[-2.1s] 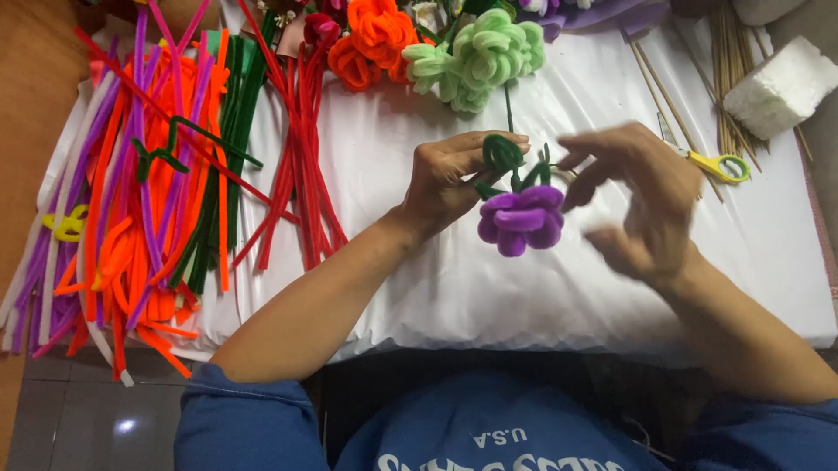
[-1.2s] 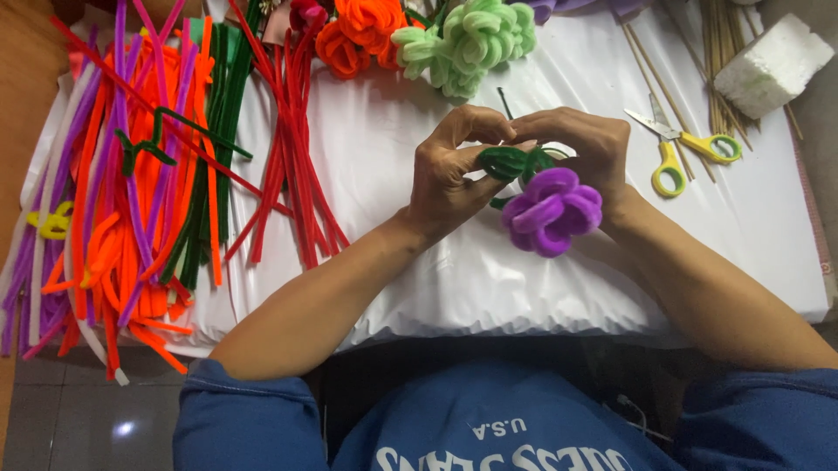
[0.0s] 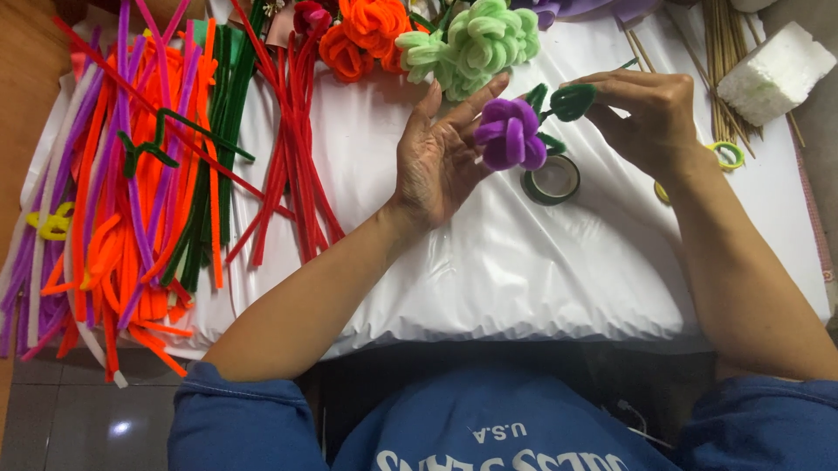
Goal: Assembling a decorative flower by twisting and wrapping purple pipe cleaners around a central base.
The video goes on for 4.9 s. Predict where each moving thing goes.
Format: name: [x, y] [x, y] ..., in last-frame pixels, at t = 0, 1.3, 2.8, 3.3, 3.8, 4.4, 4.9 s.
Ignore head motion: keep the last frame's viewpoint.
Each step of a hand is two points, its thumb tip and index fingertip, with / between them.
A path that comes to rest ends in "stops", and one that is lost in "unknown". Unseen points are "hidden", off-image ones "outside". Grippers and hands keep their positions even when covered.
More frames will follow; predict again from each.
purple pipe-cleaner flower with green stem: [519, 131] [600, 135] [526, 147] [525, 149] [497, 130] [505, 141] [496, 139]
left hand: [433, 86]/[507, 78] [431, 81]/[519, 88] [448, 92]/[514, 101] [448, 94]/[513, 103] [440, 96]/[500, 106] [441, 94]/[502, 92] [445, 93]/[510, 94]
right hand: [563, 104]/[566, 96] [568, 102]/[580, 80] [542, 110]/[525, 105] [543, 109]/[525, 103] [544, 97]/[541, 89] [553, 86]/[567, 94] [560, 80]/[581, 95]

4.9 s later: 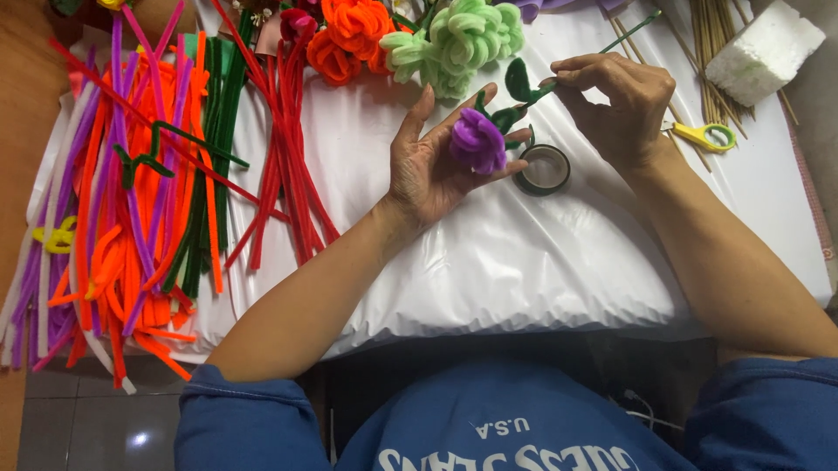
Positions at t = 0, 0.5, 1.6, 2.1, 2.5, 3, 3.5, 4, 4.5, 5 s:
purple pipe-cleaner flower with green stem: [484, 135] [491, 137] [527, 136] [566, 87] [562, 83] [554, 93] [520, 143] [520, 131] [506, 121] [500, 80]
left hand: [428, 91]/[496, 89] [420, 87]/[502, 88] [499, 149]/[480, 53] [473, 127]/[474, 64] [476, 127]/[475, 64] [476, 128]/[476, 66] [467, 123]/[490, 75] [493, 148]/[508, 103] [483, 133]/[504, 90] [490, 137]/[476, 75]
right hand: [544, 72]/[565, 86] [548, 75]/[567, 88] [531, 83]/[540, 78] [540, 72]/[552, 60] [537, 72]/[553, 73] [533, 76]/[546, 79] [539, 89]/[529, 88] [525, 117]/[528, 92] [532, 83]/[537, 85] [545, 78]/[543, 79]

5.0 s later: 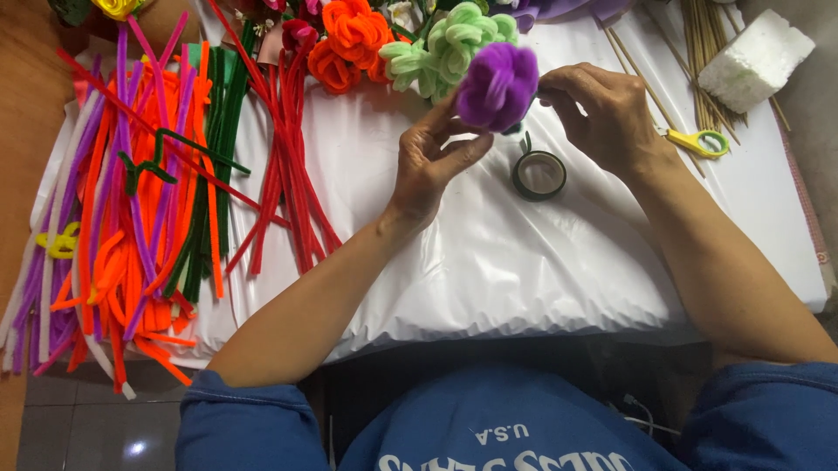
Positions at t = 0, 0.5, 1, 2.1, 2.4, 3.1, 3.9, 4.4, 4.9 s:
purple pipe-cleaner flower with green stem: [498, 88] [537, 126] [546, 144] [487, 74] [494, 126] [539, 112] [514, 149] [522, 181] [528, 193]
left hand: [489, 143]/[475, 83] [492, 173]/[527, 146] [495, 183]/[538, 161] [404, 92]/[462, 59] [402, 93]/[457, 51] [412, 93]/[480, 67] [513, 181]/[486, 67] [536, 200]/[504, 90] [533, 205]/[520, 111]
right hand: [542, 86]/[540, 87] [525, 114]/[533, 85] [523, 121]/[525, 93] [550, 79]/[547, 74] [545, 86]/[552, 85] [544, 79]/[564, 85] [537, 88]/[544, 93] [561, 70]/[563, 51] [541, 96]/[550, 79]

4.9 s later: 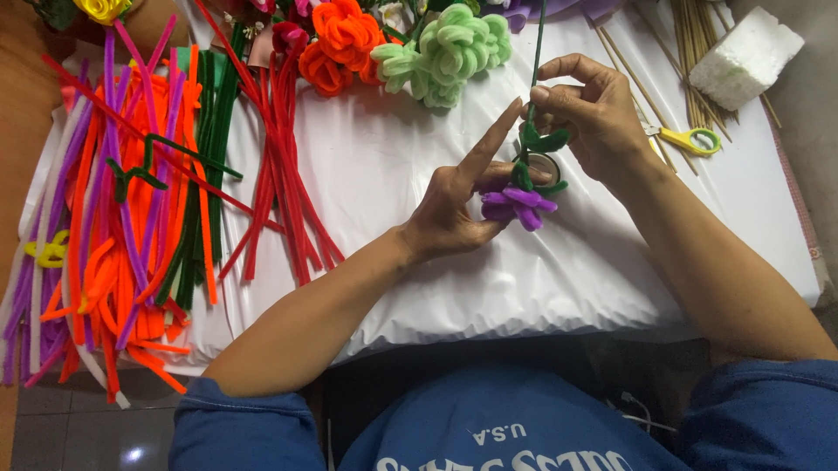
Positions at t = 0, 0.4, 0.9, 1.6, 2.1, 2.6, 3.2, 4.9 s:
purple pipe-cleaner flower with green stem: [520, 194] [493, 165] [500, 176] [616, 76] [595, 77] [528, 68] [516, 75] [530, 85]
left hand: [525, 206]/[510, 112] [513, 185]/[456, 73] [521, 193]/[453, 85] [519, 198]/[467, 91] [518, 201]/[476, 93] [517, 202]/[480, 96] [518, 206]/[518, 132] unknown
right hand: [531, 96]/[541, 79] [520, 147]/[508, 89] [501, 217]/[488, 135] [626, 98]/[608, 28] [604, 95]/[581, 41] [529, 85]/[535, 44] [516, 102]/[527, 35] [553, 82]/[564, 44]

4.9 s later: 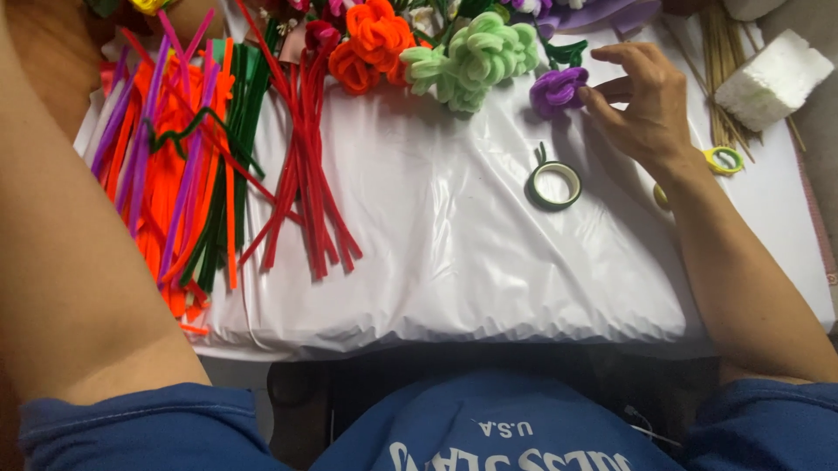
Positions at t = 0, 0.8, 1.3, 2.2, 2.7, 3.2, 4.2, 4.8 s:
purple pipe cleaner: hidden hidden [501, 226] [543, 223] [525, 232] stops
right hand: [580, 90]/[595, 54] [585, 77]/[612, 36] [582, 106]/[561, 87] [532, 176]/[531, 129] [517, 171]/[523, 139] [517, 181]/[517, 154] [513, 183]/[512, 164] [512, 182]/[512, 163]

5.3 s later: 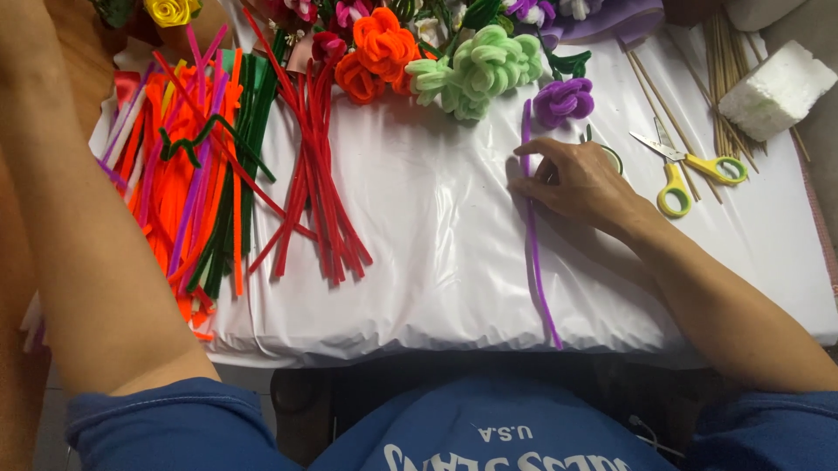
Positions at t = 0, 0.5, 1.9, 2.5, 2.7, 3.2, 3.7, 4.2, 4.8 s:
purple pipe cleaner: hidden [465, 230] [519, 237] [519, 237] [519, 237] [519, 237] [519, 237] [519, 237] [512, 231]
purple pipe cleaner: hidden hidden hidden hidden [276, 115] [296, 189] [773, 4] [501, 206] [511, 215]
right hand: [518, 187]/[519, 157] [561, 145]/[514, 148] [538, 165]/[543, 142] [532, 152]/[527, 130] [498, 173]/[490, 137] [485, 178]/[472, 174] [797, 22]/[794, 10] [486, 318]/[508, 313] [525, 194]/[516, 160]

